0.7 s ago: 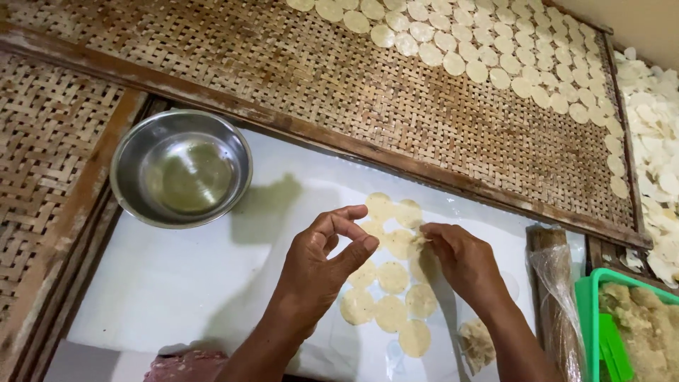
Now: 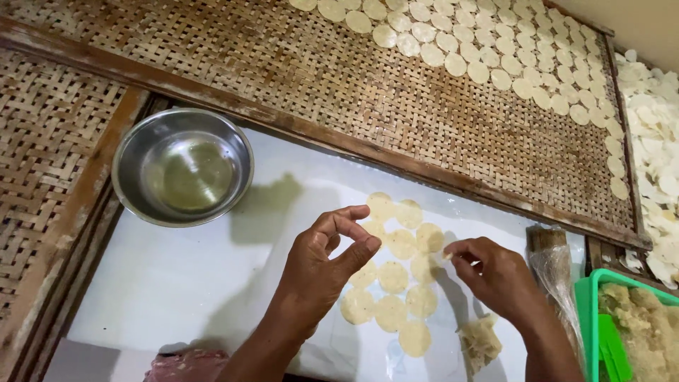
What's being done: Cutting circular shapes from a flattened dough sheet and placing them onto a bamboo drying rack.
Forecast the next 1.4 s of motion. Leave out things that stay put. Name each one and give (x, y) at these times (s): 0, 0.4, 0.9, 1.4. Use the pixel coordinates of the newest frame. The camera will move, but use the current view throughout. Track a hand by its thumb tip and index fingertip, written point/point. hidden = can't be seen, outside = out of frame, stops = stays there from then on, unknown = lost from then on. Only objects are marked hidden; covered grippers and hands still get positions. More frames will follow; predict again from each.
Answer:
small dough scrap: (448, 256) (425, 248) (430, 255) (476, 264)
right hand: (457, 264)/(449, 255) (428, 254)/(430, 244) (433, 260)/(432, 256) (484, 274)/(485, 266)

